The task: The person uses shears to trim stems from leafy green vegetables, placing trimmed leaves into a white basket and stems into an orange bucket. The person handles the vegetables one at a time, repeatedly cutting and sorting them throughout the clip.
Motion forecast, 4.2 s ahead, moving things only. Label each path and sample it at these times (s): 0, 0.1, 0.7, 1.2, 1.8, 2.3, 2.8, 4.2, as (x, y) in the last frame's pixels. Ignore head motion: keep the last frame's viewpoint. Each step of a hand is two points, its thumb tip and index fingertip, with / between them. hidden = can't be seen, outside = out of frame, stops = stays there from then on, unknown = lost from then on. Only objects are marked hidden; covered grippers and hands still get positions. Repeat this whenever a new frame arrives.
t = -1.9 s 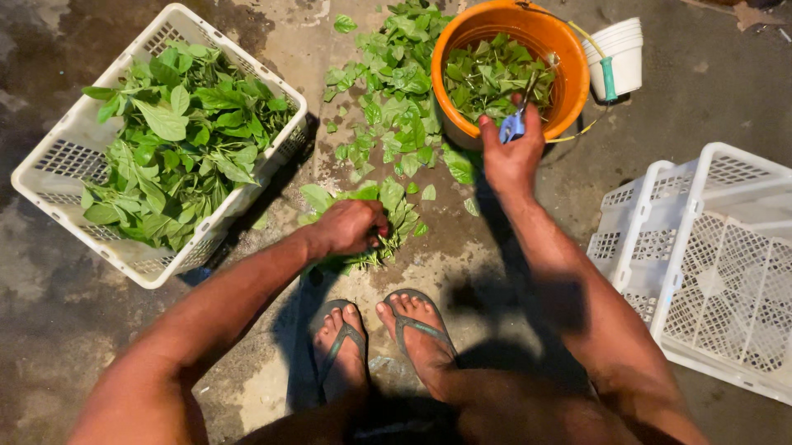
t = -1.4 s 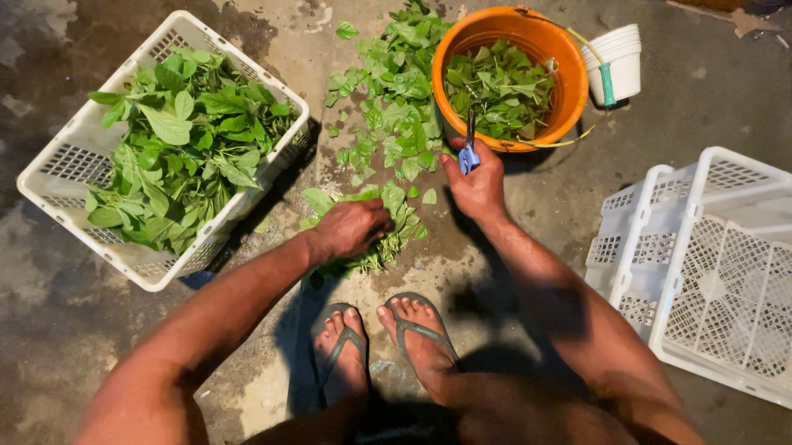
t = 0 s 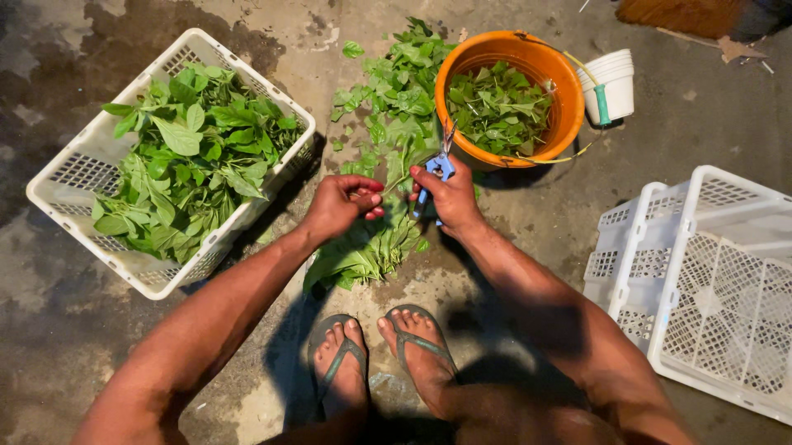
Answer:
blue-handled shears: (442, 163) (438, 165) (429, 199) (415, 176) (411, 207) (404, 192) (413, 197) (416, 201)
leafy green sprig: (402, 177) (402, 173) (393, 173) (387, 172) (397, 163) (400, 164) (400, 164) (396, 198)
left hand: (378, 197)/(381, 188) (380, 202)/(384, 195) (355, 175)/(353, 168) (362, 183)/(361, 174) (360, 172)/(360, 167) (370, 181)/(370, 175) (368, 178)/(366, 172) (373, 203)/(376, 197)
right hand: (414, 169)/(418, 169) (411, 172)/(415, 169) (420, 218)/(423, 199) (411, 201)/(416, 176) (404, 228)/(408, 216) (395, 212)/(406, 202) (404, 216)/(412, 207) (420, 214)/(423, 199)

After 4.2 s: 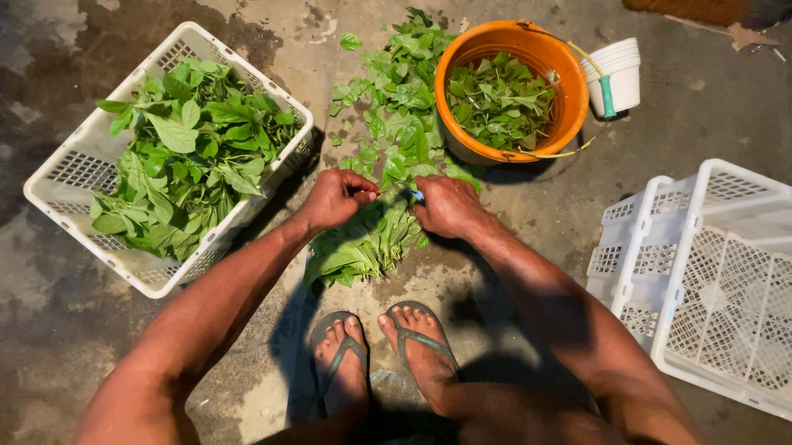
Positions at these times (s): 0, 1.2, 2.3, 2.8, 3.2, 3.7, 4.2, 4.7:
blue-handled shears: (416, 195) (443, 160) (425, 191) (421, 189) (440, 170) (514, 151) (465, 172) (444, 187)
leafy green sprig: (396, 193) (410, 199) (378, 156) (382, 156) (394, 161) (540, 76) stops
left hand: (373, 198)/(375, 191) (394, 202)/(398, 201) (389, 164)/(389, 160) (393, 162)/(393, 159) (405, 169)/(402, 165) (375, 259)/(382, 253) (373, 249)/(373, 239) (346, 184)/(350, 184)
right hand: (420, 208)/(424, 193) (425, 171)/(426, 174) (414, 207)/(418, 195) (411, 207)/(417, 200) (418, 173)/(422, 175) (495, 133)/(492, 137) (442, 172)/(442, 168) (424, 192)/(422, 184)

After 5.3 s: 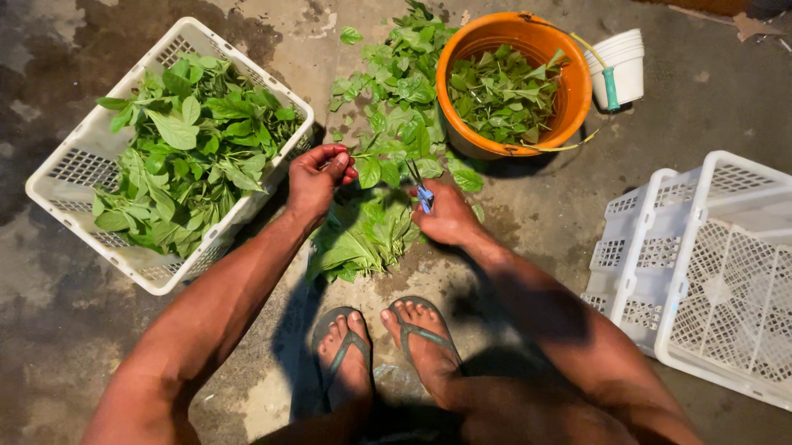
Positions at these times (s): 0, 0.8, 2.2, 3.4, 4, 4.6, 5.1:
blue-handled shears: (423, 194) (426, 181) (417, 181) (424, 185) (453, 162) (480, 158) (443, 183)
leafy green sprig: (386, 164) (388, 160) (396, 150) (398, 183) (412, 172) hidden hidden
left hand: (346, 157)/(348, 151) (358, 157)/(365, 154) (369, 160)/(375, 165) (377, 175)/(381, 187) (390, 174)/(395, 185) (379, 246)/(372, 244) (373, 197)/(369, 194)
right hand: (417, 213)/(415, 197) (420, 203)/(421, 184) (404, 196)/(400, 171) (425, 201)/(424, 184) (428, 169)/(434, 163) (463, 151)/(453, 153) (417, 192)/(418, 180)

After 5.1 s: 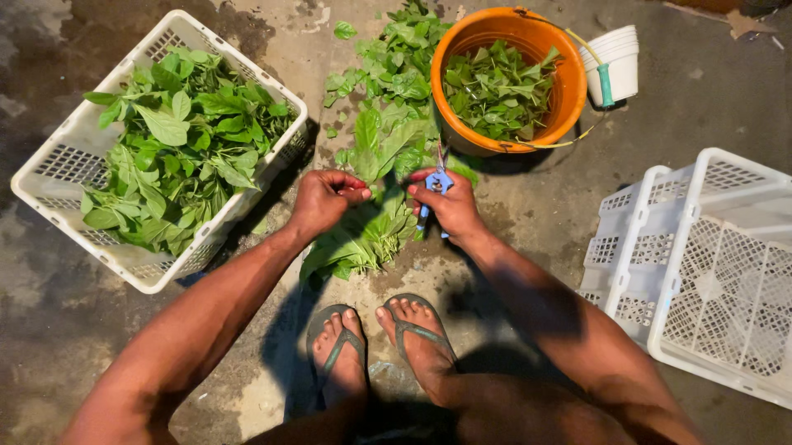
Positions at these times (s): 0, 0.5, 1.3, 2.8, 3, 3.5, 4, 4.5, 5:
blue-handled shears: (439, 180) (435, 176) (420, 194) (419, 183) (413, 187) (411, 188) (422, 184) (428, 174) (497, 128)
leafy green sprig: (382, 155) (387, 155) (377, 147) (374, 160) (374, 164) (378, 168) (384, 179) (392, 188) (458, 138)
left hand: (369, 195)/(364, 191) (390, 196)/(384, 192) (364, 170)/(360, 166) (360, 182)/(361, 174) (361, 186)/(364, 177) (364, 189)/(364, 181) (367, 192)/(367, 184) (372, 205)/(373, 197) (386, 232)/(375, 229)
right hand: (413, 190)/(414, 178) (413, 177)/(414, 174) (402, 211)/(410, 193) (428, 203)/(425, 186) (423, 205)/(417, 188) (424, 212)/(417, 191) (434, 206)/(423, 184) (417, 190)/(411, 178) (467, 126)/(468, 124)

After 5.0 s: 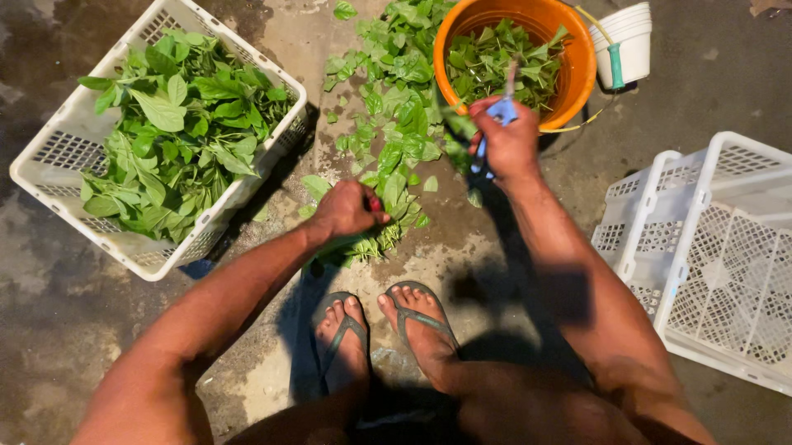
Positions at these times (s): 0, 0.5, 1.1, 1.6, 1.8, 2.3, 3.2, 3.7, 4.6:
blue-handled shears: (504, 110) (471, 151) (439, 178) (424, 187) (416, 200) (410, 185) (422, 164) (423, 160) (493, 146)
leafy green sprig: hidden hidden (390, 162) (381, 158) (386, 151) (394, 144) (391, 157) (396, 169) hidden
left hand: (389, 219)/(377, 216) (389, 242)/(363, 243) (377, 190)/(375, 185) (370, 182)/(366, 175) (356, 168)/(353, 161) (349, 172)/(364, 156) (367, 161)/(366, 151) (375, 170)/(374, 162) (403, 221)/(380, 222)
right hand: (472, 108)/(473, 106) (445, 151)/(450, 138) (417, 192)/(415, 179) (402, 199)/(402, 197) (407, 215)/(405, 195) (395, 208)/(396, 193) (414, 189)/(418, 173) (422, 177)/(418, 163) (483, 131)/(469, 137)

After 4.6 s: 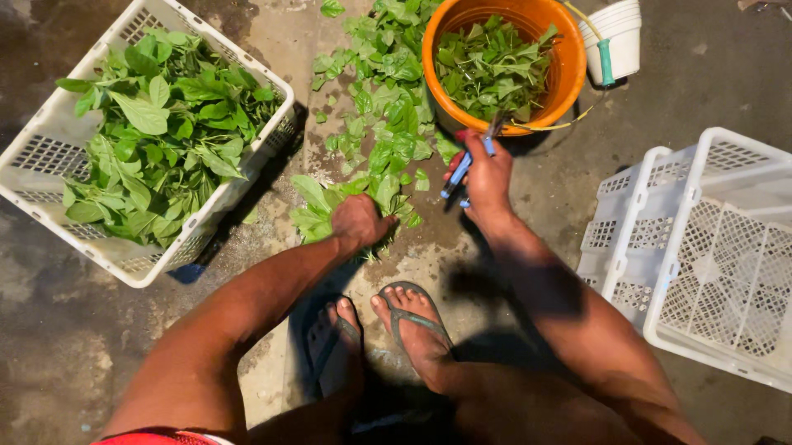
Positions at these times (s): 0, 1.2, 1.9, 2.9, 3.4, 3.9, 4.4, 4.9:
blue-handled shears: (483, 146) (415, 177) (419, 176) (504, 137) (438, 173) (448, 173) (433, 158) (416, 181)
leafy green sprig: hidden hidden hidden hidden (385, 200) (386, 172) (392, 147) (379, 143)
left hand: (394, 221)/(370, 223) (370, 170)/(370, 163) (363, 168)/(367, 161) (391, 239)/(365, 236) (387, 236)/(368, 232) (373, 198)/(366, 196) (383, 181)/(380, 180) (376, 174)/(372, 168)
right hand: (472, 131)/(458, 137) (413, 202)/(413, 169) (423, 195)/(411, 163) (494, 117)/(486, 121) (419, 173)/(416, 173) (426, 175)/(426, 174) (403, 162)/(408, 156) (394, 192)/(395, 184)

